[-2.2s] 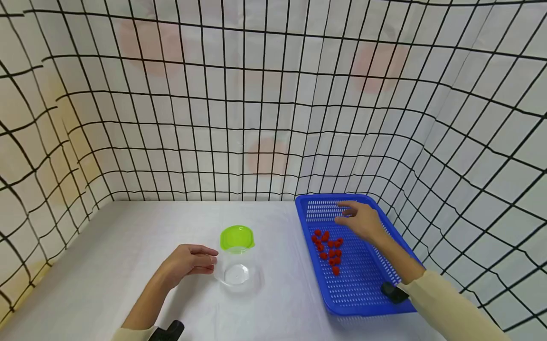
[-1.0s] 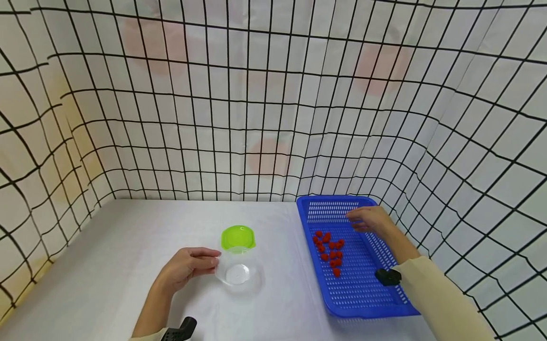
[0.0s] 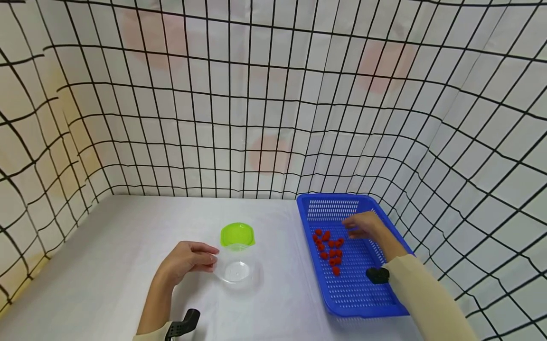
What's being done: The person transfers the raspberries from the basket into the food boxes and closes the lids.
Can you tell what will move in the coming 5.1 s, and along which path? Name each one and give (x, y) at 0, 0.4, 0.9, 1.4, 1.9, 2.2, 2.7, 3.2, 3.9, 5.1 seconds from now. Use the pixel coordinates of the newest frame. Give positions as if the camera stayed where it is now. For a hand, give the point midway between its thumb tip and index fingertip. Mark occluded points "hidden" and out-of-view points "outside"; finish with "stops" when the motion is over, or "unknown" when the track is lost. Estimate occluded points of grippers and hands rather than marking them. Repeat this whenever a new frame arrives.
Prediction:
red raspberry: (340, 242) (340, 242) (340, 242) (340, 242) (340, 242) (340, 243) (339, 243) (337, 227) (320, 207) (252, 233)
right hand: (348, 222) (348, 229) (346, 234) (346, 235) (345, 235) (341, 238) (343, 237) (339, 222) (322, 202) (254, 226)

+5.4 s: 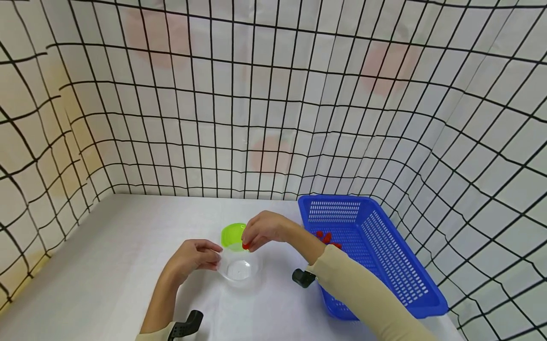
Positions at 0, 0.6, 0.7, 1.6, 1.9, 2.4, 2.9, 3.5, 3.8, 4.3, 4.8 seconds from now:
red raspberry: (245, 246) (243, 262) (242, 264) (249, 268) stops
right hand: (247, 240) (243, 255) (242, 257) (243, 257) (250, 240) (274, 218) (302, 207) (336, 215) (346, 226) (347, 239) (344, 242)

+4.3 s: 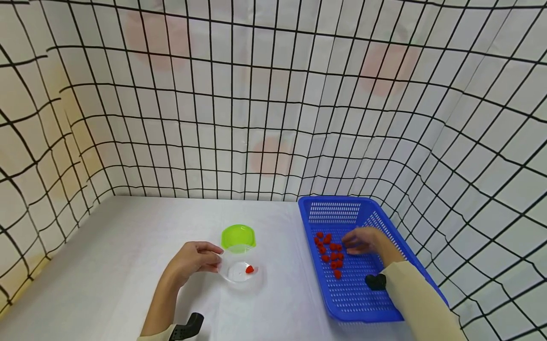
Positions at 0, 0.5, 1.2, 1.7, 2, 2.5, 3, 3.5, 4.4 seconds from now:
red raspberry: (338, 247) (338, 247) (339, 247) (341, 246) (340, 241) (335, 226) (317, 214) (287, 217) (245, 248)
right hand: (348, 240) (344, 243) (342, 245) (344, 242) (343, 236) (337, 221) (319, 211) (289, 214) (248, 244)

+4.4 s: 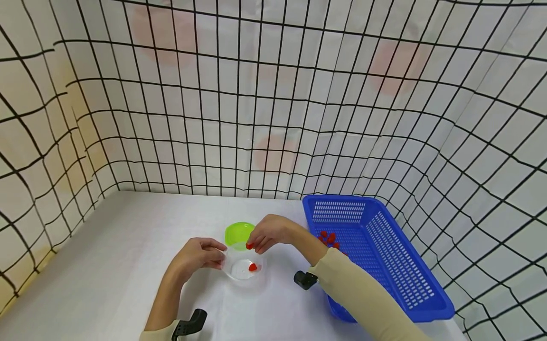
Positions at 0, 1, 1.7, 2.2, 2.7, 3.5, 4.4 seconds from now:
red raspberry: (250, 246) (246, 253) (236, 264) stops
right hand: (252, 242) (249, 249) (252, 243) (273, 218) (312, 206) (346, 236) (349, 253)

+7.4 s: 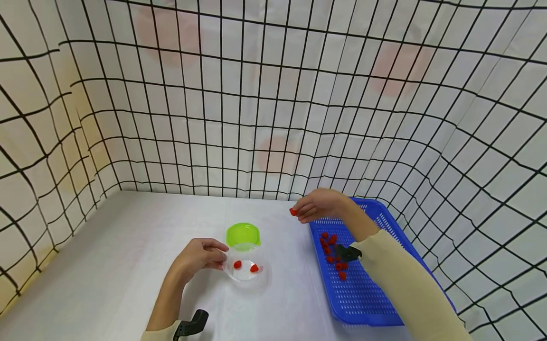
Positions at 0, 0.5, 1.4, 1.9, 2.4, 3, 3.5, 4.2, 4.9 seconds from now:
red raspberry: (293, 212) (265, 234) (248, 254) (249, 255) (243, 276) stops
right hand: (296, 210) (267, 231) (251, 252) (252, 252) (252, 251) (262, 233) (296, 213) (330, 218) (347, 237)

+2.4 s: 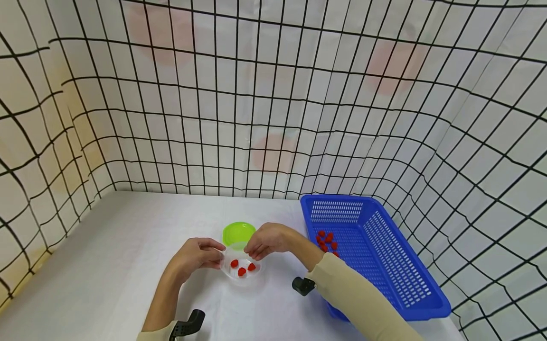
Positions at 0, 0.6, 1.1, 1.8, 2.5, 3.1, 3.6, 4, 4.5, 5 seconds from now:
red raspberry: (334, 245) (334, 245) (334, 245) (334, 245) (334, 245) (334, 245) (335, 245) (335, 245) (336, 244) (336, 227)
right hand: (249, 250) (259, 232) (293, 211) (326, 217) (343, 235) (342, 240) (338, 243) (338, 243) (340, 240) (340, 223)

